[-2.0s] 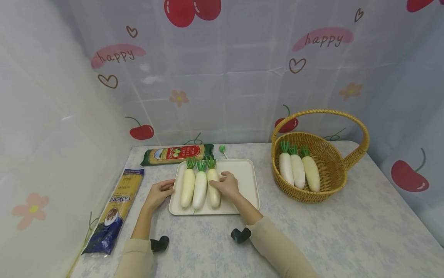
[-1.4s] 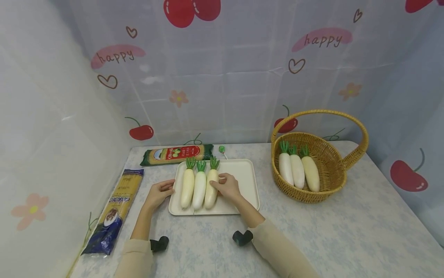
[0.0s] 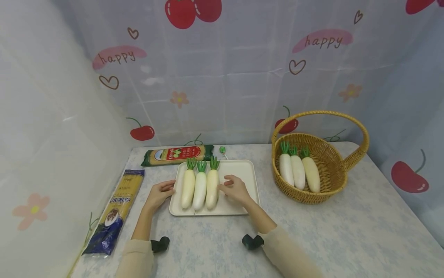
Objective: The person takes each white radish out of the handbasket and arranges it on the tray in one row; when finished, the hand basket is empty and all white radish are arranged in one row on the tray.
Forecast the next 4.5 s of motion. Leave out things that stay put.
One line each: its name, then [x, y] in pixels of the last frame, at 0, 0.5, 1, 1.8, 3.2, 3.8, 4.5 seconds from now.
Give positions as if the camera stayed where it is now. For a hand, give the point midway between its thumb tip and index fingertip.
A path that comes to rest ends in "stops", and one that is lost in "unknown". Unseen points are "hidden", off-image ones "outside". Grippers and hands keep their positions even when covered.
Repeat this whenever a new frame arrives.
right hand: [224, 181] [246, 180] [278, 172] [318, 163] [313, 168] stops

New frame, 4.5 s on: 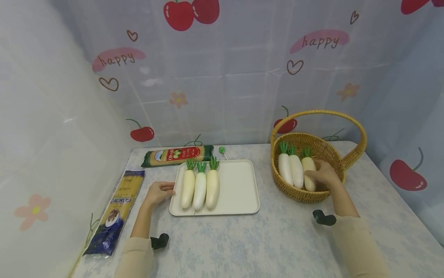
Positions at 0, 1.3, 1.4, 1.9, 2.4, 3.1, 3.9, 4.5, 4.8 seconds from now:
cream-white radish with green leaves: [309, 173] [315, 165] [314, 166] [308, 175] [291, 184] [264, 190] [242, 184] [235, 183] [232, 182]
right hand: [312, 165] [323, 157] [322, 158] [315, 167] [297, 176] [269, 181] [246, 176] [239, 175] [235, 175]

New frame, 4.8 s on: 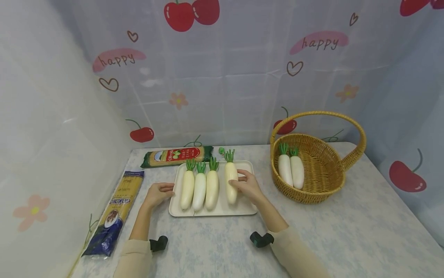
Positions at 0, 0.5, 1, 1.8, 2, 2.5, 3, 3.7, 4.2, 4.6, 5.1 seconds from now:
right hand: [235, 175] [232, 176] [230, 178] [228, 178] [228, 178] [229, 180] [234, 179] [273, 166] [301, 155] stops

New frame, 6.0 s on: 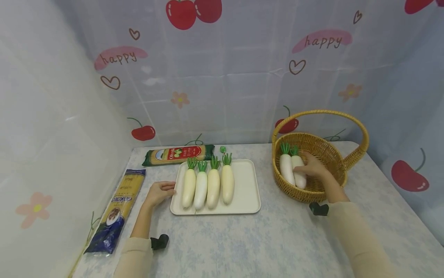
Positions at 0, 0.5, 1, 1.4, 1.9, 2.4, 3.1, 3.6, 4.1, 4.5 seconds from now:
white radish with green leaves: [299, 171] [302, 166] [309, 166] [307, 171] [291, 185] [272, 194] [255, 186] [246, 183] [241, 183] [239, 183]
right hand: [300, 160] [307, 155] [314, 154] [312, 158] [295, 171] [275, 180] [259, 175] [250, 172] [246, 173] [243, 173]

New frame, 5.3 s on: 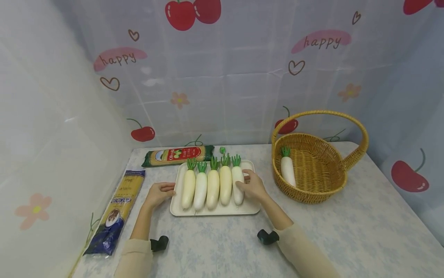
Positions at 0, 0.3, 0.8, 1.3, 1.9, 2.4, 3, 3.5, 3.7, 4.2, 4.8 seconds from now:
white radish with green leaves: [287, 171] [287, 171] [287, 171] [287, 171] [287, 171] [288, 171] [300, 164] [305, 166] [299, 172] [273, 186] [256, 183]
right hand: [242, 176] [246, 174] [275, 160] [299, 155] [290, 162] [289, 162] [305, 150] [311, 151] [305, 157] [276, 171] [259, 170]

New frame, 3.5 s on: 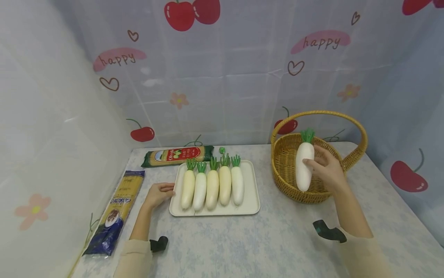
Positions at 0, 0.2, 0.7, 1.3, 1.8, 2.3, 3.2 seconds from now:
white radish with green leaves: [304, 166] [298, 172] [272, 186] [256, 183] [251, 183] [250, 184] [248, 187]
right hand: [310, 151] [305, 157] [275, 171] [259, 171] [255, 171] [254, 172] [251, 177]

